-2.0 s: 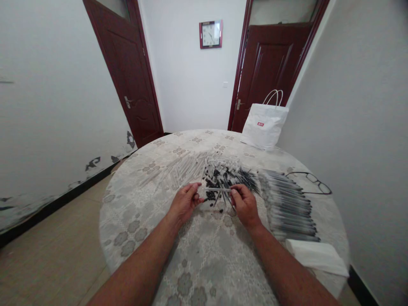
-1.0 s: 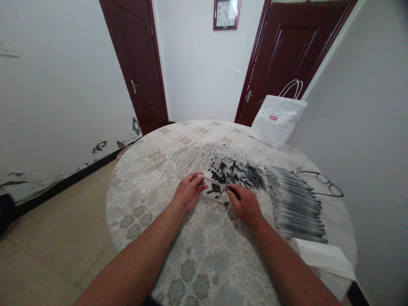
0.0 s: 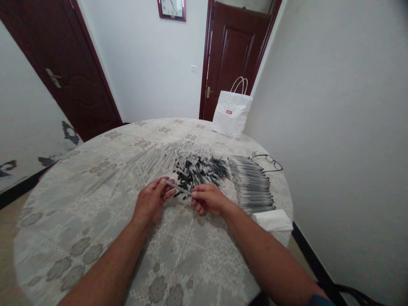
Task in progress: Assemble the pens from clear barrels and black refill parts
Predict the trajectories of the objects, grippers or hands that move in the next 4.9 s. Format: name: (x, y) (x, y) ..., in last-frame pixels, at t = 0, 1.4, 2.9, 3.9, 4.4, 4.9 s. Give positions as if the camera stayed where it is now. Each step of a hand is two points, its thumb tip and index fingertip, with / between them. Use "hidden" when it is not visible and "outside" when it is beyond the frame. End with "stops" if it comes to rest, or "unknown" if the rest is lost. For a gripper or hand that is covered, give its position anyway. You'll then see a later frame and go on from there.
clear pen with black refill: (180, 189) (248, 186) hidden hidden hidden hidden
clear pen barrel: hidden hidden (148, 184) (175, 185) (187, 187) (187, 186)
left hand: (167, 181)/(169, 180) (183, 189)/(184, 193) (149, 185)/(149, 180) (177, 187)/(178, 187) (185, 192)/(190, 192) (185, 192)/(190, 190)
right hand: (191, 195)/(191, 197) (257, 190)/(253, 189) (203, 183)/(205, 184) (204, 172)/(203, 168) (205, 168)/(206, 169) (200, 171)/(202, 172)

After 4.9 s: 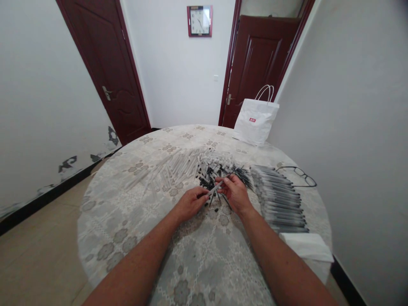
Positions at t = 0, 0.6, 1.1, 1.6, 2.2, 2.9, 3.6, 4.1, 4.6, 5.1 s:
clear pen barrel: (211, 192) (216, 190) (209, 184) (201, 185) (188, 181) (193, 181) (195, 183) (196, 185) stops
left hand: (209, 197)/(213, 196) (209, 197)/(213, 196) (201, 185)/(200, 183) (200, 184)/(201, 183) (193, 180)/(194, 182) (198, 181)/(199, 182) (201, 183)/(201, 184) (201, 186)/(202, 184) (201, 185)/(203, 186) (201, 185)/(203, 189)
right hand: (224, 179)/(225, 179) (237, 174)/(234, 171) (220, 186)/(218, 185) (214, 191)/(215, 194) (216, 213)/(217, 212) (210, 189)/(211, 186) (212, 190)/(211, 188) (212, 190)/(212, 187) (213, 190)/(212, 189) (213, 191)/(213, 195)

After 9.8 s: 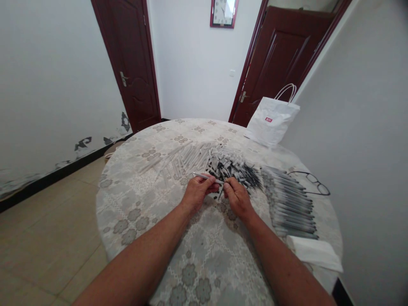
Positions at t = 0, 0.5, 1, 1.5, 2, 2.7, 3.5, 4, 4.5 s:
clear pen barrel: (210, 178) (211, 179) (211, 179) (253, 182) (251, 187) (228, 177) (218, 178) (216, 181) (215, 180)
left hand: (215, 178)/(213, 179) (215, 178)/(214, 179) (218, 180)/(216, 182) (219, 183)/(218, 188) (221, 187)/(220, 190) (224, 192)/(225, 187) (206, 175)/(201, 173) (205, 172)/(205, 170) (206, 173)/(207, 171)
right hand: (226, 185)/(225, 190) (225, 184)/(224, 189) (221, 186)/(219, 186) (258, 193)/(256, 191) (256, 199)/(253, 197) (225, 188)/(226, 188) (227, 189)/(225, 191) (226, 190)/(224, 191) (225, 191)/(222, 189)

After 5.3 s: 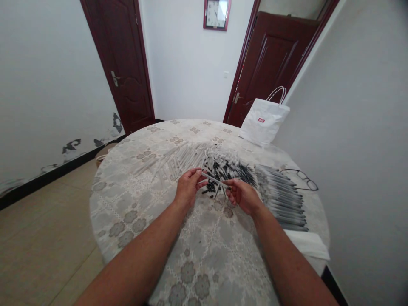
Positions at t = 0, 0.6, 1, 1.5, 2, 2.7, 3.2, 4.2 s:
clear pen barrel: (215, 179) (235, 180) (277, 175) (275, 176) hidden hidden hidden hidden
left hand: (201, 171)/(202, 170) (217, 181)/(216, 181) (215, 179)/(213, 182) (211, 177)/(210, 179) (206, 176)/(207, 178) (203, 178)/(204, 175) (207, 181)/(208, 179) (194, 172)/(195, 174)
right hand: (233, 180)/(223, 184) (245, 184)/(241, 182) (284, 181)/(281, 179) (283, 181)/(281, 180) (267, 179)/(265, 176) (223, 191)/(220, 190) (226, 185)/(224, 179) (216, 193)/(215, 193)

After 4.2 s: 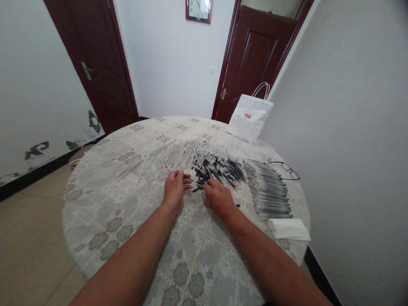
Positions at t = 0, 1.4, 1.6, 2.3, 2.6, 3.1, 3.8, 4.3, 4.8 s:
clear pen barrel: hidden hidden (184, 169) (173, 170) (174, 170) (175, 170) (181, 174) (199, 187) (194, 182)
black pen refill: hidden hidden hidden (217, 176) (217, 175) (217, 176) (210, 181) (207, 188) hidden
left hand: (184, 171)/(185, 173) (190, 169)/(190, 168) (189, 171)/(190, 170) (169, 167)/(169, 170) (170, 167)/(170, 169) (171, 167)/(172, 168) (182, 170)/(179, 171) (197, 180)/(199, 182) (197, 179)/(197, 181)
right hand: (207, 191)/(206, 191) (222, 180)/(220, 177) (223, 178)/(220, 176) (221, 180)/(217, 177) (222, 180)/(217, 177) (220, 180)/(217, 177) (215, 186)/(210, 181) (208, 197)/(203, 190) (214, 186)/(212, 182)

